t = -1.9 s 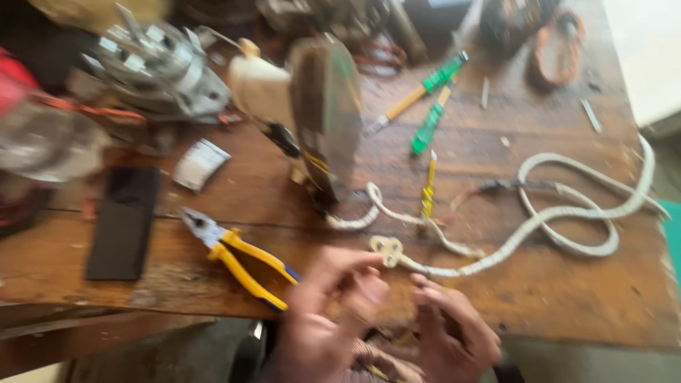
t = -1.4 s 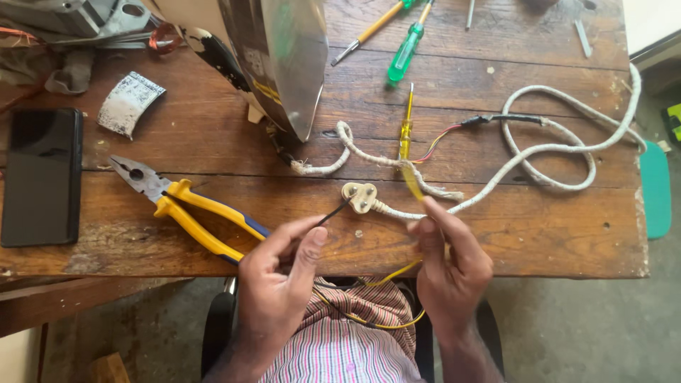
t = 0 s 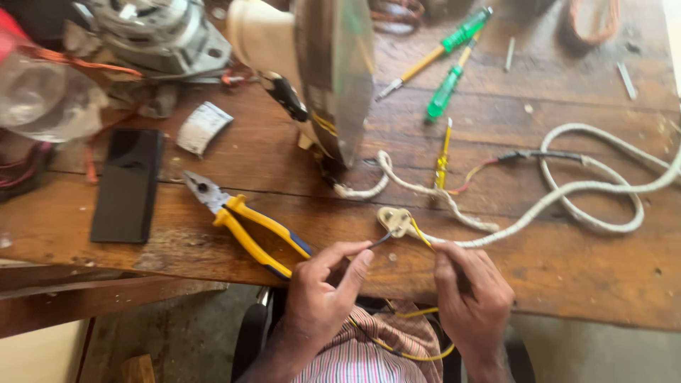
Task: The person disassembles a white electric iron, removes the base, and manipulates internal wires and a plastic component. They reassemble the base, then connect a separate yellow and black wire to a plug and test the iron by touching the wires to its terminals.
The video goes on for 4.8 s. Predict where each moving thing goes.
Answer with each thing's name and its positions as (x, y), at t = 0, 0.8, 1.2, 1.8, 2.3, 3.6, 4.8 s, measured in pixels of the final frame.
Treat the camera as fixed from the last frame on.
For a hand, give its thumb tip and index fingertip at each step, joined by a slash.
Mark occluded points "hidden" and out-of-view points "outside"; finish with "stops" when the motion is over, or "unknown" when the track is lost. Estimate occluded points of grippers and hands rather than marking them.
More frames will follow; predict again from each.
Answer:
black test wire: (377, 243) (480, 240) (485, 242) (487, 243) (395, 268) (379, 249) (379, 251)
yellow test wire: (421, 236) (481, 220) (484, 220) (484, 223) (409, 254) (421, 235) (414, 246)
left hand: (367, 257)/(366, 244) (358, 182)/(322, 141) (270, 22)/outside (261, 27)/outside (401, 278)/(398, 262) (370, 269)/(368, 264) (371, 270)/(368, 263)
right hand: (444, 255)/(444, 245) (438, 259)/(449, 248) (443, 252)/(457, 243) (443, 252)/(455, 247) (411, 284)/(416, 270) (440, 257)/(439, 239) (438, 265)/(437, 249)

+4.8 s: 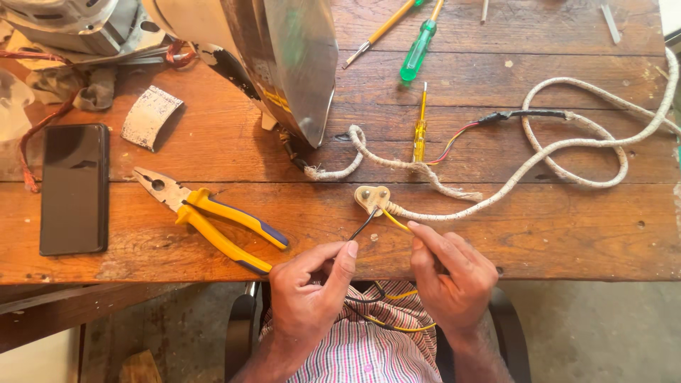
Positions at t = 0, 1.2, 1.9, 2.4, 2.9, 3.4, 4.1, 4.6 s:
black test wire: (360, 230) (360, 228) (488, 248) (484, 226) (484, 227) (409, 291) (364, 223) (363, 222)
yellow test wire: (395, 221) (400, 210) (450, 196) (447, 188) (447, 189) (379, 229) (403, 209) (401, 209)
left hand: (352, 251)/(349, 244) (352, 250)/(351, 246) (383, 253)/(378, 235) (204, 7)/outside outside (396, 275)/(394, 252) (356, 240)/(353, 235) (356, 238)/(353, 236)
right hand: (421, 239)/(418, 222) (420, 231)/(420, 213) (430, 245)/(426, 226) (433, 227)/(428, 214) (433, 228)/(429, 213) (379, 271)/(385, 263) (422, 229)/(422, 213) (420, 229)/(420, 213)

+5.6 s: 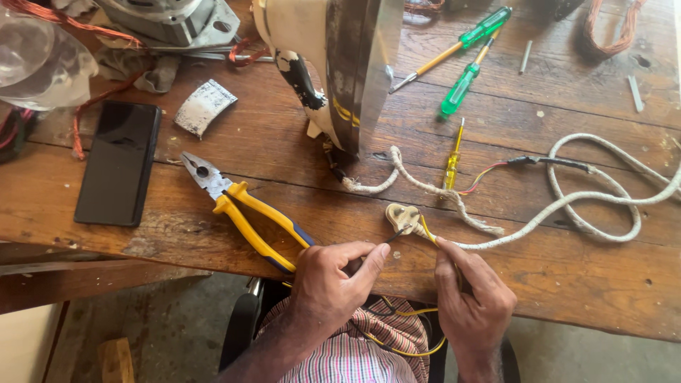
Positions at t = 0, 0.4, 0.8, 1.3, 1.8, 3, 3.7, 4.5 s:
black test wire: (392, 238) (390, 239) (390, 242) (389, 241) (390, 241) (476, 251) (501, 256) (489, 259)
yellow test wire: (428, 231) (427, 236) (426, 235) (421, 243) (427, 236) (464, 228) (489, 223) (472, 231)
left hand: (385, 251)/(382, 256) (383, 253)/(380, 256) (384, 255)/(380, 253) (383, 255)/(381, 252) (384, 256)/(380, 253) (433, 290)/(437, 264) (298, 52)/outside (352, 198)/(330, 174)
right hand: (443, 253)/(446, 238) (445, 258)/(448, 244) (443, 256)/(444, 242) (441, 264)/(441, 249) (443, 259)/(446, 245) (451, 262)/(443, 249) (479, 258)/(466, 254) (462, 261)/(449, 253)

